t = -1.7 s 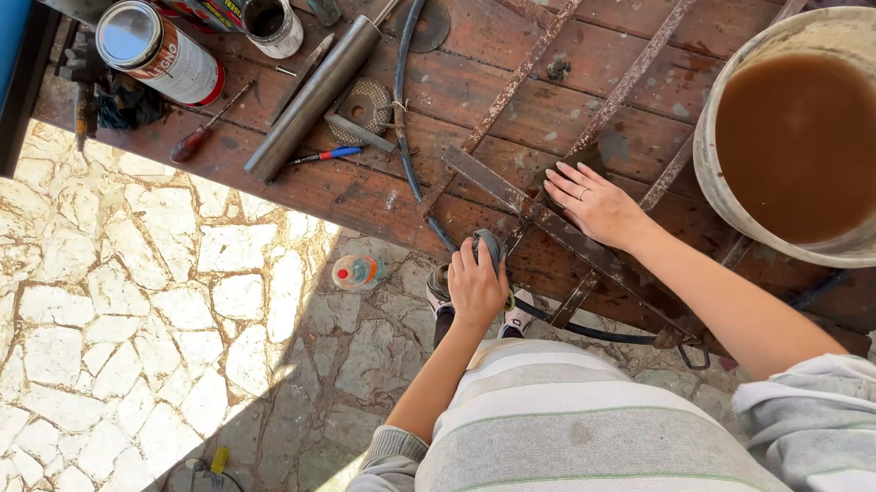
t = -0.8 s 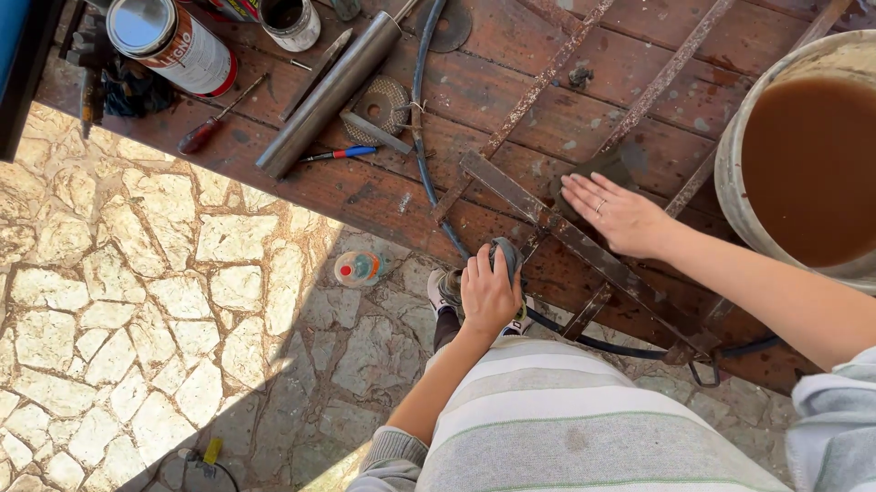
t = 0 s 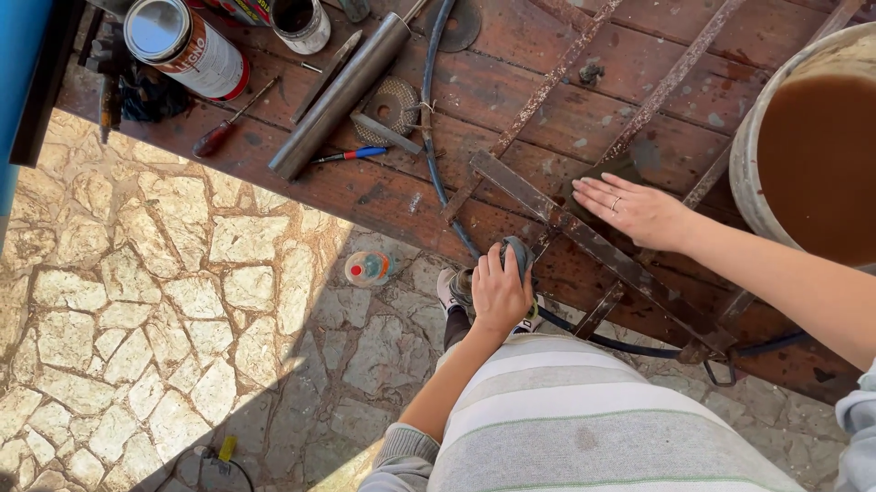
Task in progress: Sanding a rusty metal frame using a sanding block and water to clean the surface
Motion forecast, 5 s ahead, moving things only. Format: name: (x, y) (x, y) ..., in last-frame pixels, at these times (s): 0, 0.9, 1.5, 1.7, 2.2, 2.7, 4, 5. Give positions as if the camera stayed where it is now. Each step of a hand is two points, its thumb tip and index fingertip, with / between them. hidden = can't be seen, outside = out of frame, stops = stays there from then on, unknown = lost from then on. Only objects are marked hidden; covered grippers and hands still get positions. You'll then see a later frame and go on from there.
dark sandpaper sheet: (605, 189) (605, 182) (592, 188) (618, 154) (646, 145) (635, 155) (619, 169) (623, 160)
right hand: (637, 219)/(577, 194) (617, 224)/(579, 183) (558, 251)/(564, 187) (572, 212)/(589, 147) (594, 194)/(617, 130) (599, 210)/(614, 144) (584, 221)/(589, 159) (586, 216)/(597, 154)

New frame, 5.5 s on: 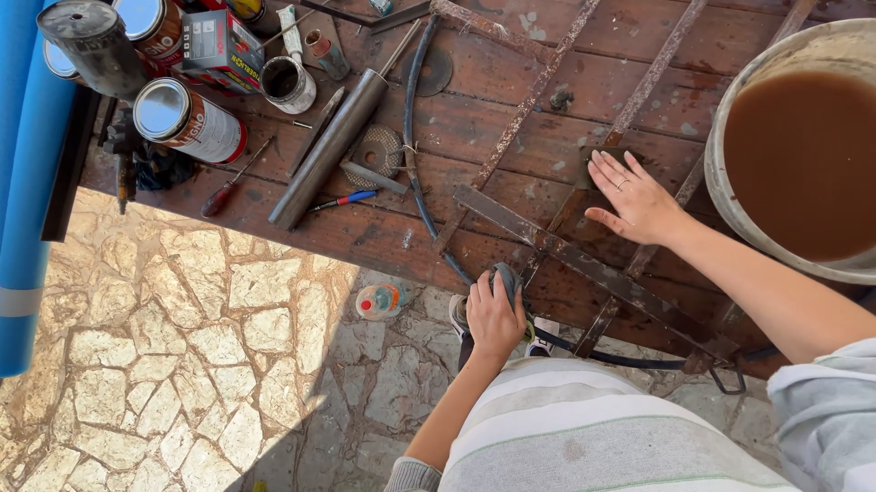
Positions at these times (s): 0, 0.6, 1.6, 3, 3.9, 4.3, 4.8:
dark sandpaper sheet: (609, 168) (593, 190) (609, 157) (579, 213) (575, 198) (566, 218) (575, 193)
right hand: (585, 218)/(585, 166) (571, 242)/(564, 190) (580, 198)/(585, 152) (568, 263)/(553, 223) (566, 241)/(553, 200) (564, 263)/(548, 226) (565, 238)/(555, 194)

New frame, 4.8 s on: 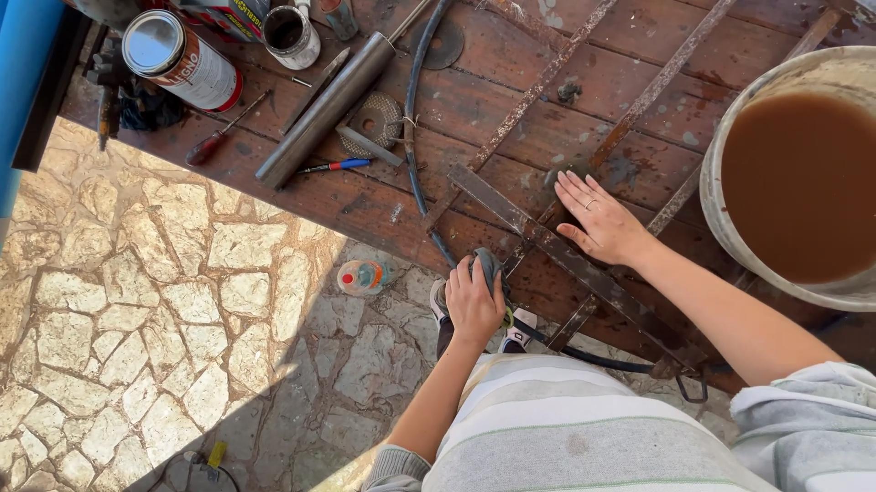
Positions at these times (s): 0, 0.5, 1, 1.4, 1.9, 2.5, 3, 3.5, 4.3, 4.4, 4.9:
dark sandpaper sheet: (571, 187) (593, 184) (596, 156) (576, 152) (614, 114) (626, 88) (624, 109) (613, 137) (570, 172) (568, 185) (562, 202)
left hand: (498, 271)/(479, 258) (494, 271)/(476, 258) (497, 272)/(477, 259) (504, 275)/(491, 258) (509, 276)/(495, 267) (505, 276)/(498, 264) stops
right hand: (555, 231)/(551, 186) (564, 236)/(569, 184) (557, 204)/(572, 155) (533, 206)/(558, 150) (560, 148)/(611, 117) (567, 109)/(625, 91) (572, 130)/(615, 109) (555, 163)/(597, 142) (536, 230)/(553, 174) (541, 245)/(552, 190) (538, 264)/(541, 208)

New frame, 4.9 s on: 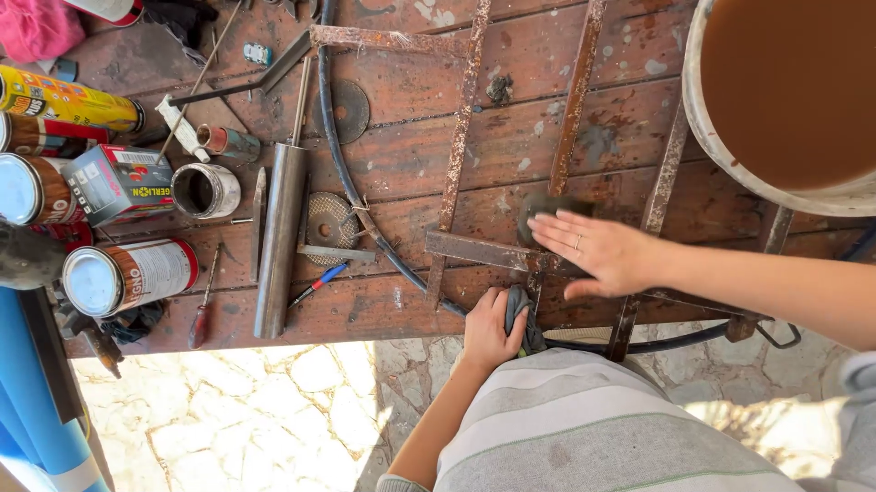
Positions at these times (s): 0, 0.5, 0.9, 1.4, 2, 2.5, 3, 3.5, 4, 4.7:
dark sandpaper sheet: (553, 221) (568, 170) (561, 184) (557, 181) (577, 92) (585, 73) (555, 140) (572, 169) outside (823, 54)
grey and green work glove: (521, 317) (520, 320) (519, 321) (521, 319) (522, 319) (520, 319) (520, 319) (519, 322) (521, 325) (506, 327)
left hand: (525, 311)/(516, 298) (522, 309)/(515, 300) (521, 307)/(513, 302) (524, 306)/(513, 303) (522, 307)/(509, 313) (521, 304)/(507, 311) (522, 304)/(509, 309) (521, 307)/(511, 306) (521, 308)/(507, 314) (501, 312)/(503, 308)
right hand: (560, 302)/(534, 235) (568, 250)/(547, 186) (568, 256)/(544, 195) (561, 250)/(538, 195) (549, 155)/(549, 91) (543, 140)/(558, 68) (566, 182)/(564, 134) (597, 164)/(591, 123) outside (853, 27)/outside

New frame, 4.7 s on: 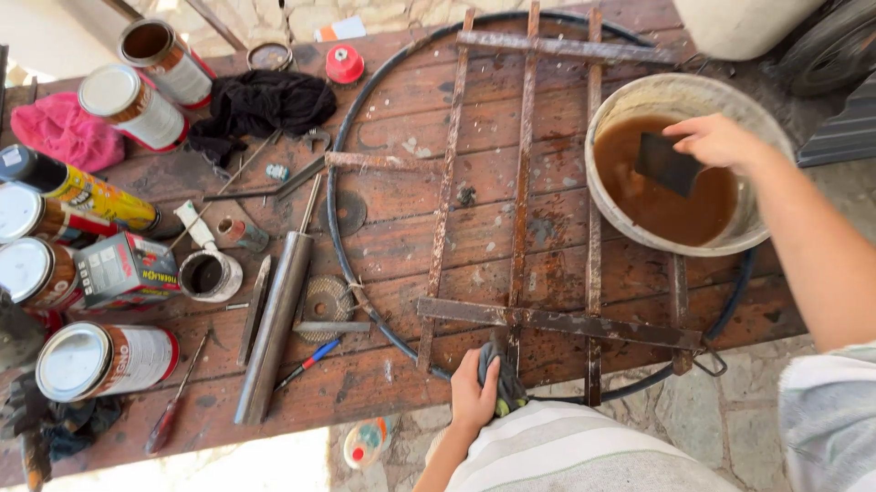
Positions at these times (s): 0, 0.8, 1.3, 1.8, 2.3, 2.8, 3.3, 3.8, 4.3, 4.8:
dark sandpaper sheet: (669, 163) (521, 182) (533, 132) (530, 120) (531, 97) (527, 84) (520, 93) (519, 112) (521, 92) (531, 74)
left hand: (494, 360)/(494, 362) (492, 361)/(482, 363) (500, 367)/(489, 358) (512, 373)/(496, 359) (504, 363)/(491, 358) (504, 370)/(492, 358) (509, 396)/(494, 379) (510, 384)/(497, 374) (505, 384)/(493, 369) (503, 388)/(491, 374)
right hand: (679, 147)/(662, 135) (527, 216)/(512, 180) (491, 148)/(530, 124) (486, 137)/(527, 117) (485, 110)/(531, 96) (475, 84)/(521, 73) (474, 107)/(519, 89) (478, 139)/(518, 114) (470, 104)/(517, 86) (485, 81)/(525, 65)

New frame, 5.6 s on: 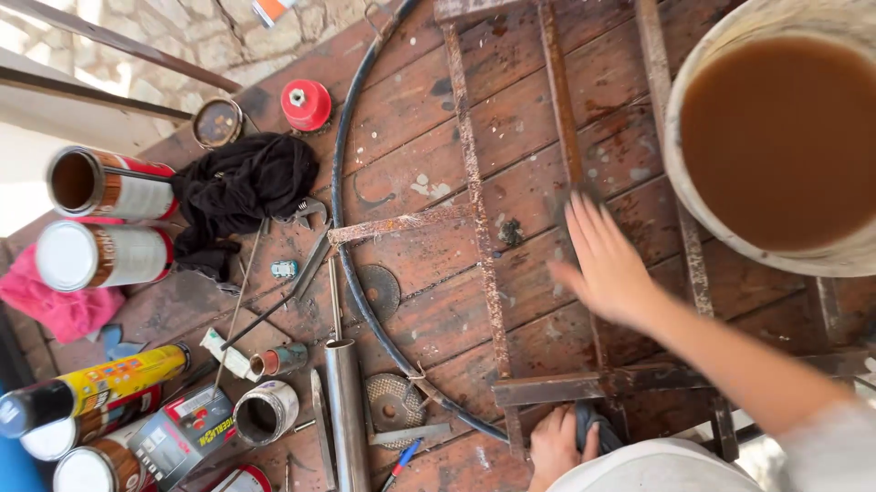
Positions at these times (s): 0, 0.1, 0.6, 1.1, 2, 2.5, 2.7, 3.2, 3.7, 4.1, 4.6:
dark sandpaper sheet: (583, 216) (572, 136) (588, 213) (605, 328) (610, 279) (598, 274) (607, 322) (611, 331) (601, 299) (601, 286) (600, 301)
left hand: (595, 426)/(578, 406) (591, 419)/(574, 403) (598, 424)/(580, 411) (591, 413)/(575, 398) (590, 413)/(572, 399) stops
right hand: (544, 267)/(566, 205) (537, 199)/(558, 143) (591, 271)/(576, 217) (649, 398)/(597, 342) (649, 343)/(599, 293) (637, 331)/(591, 288) (661, 385)/(600, 338) (667, 397)/(608, 350) (649, 368)/(596, 320) (645, 340)/(595, 300) (639, 349)/(594, 314)

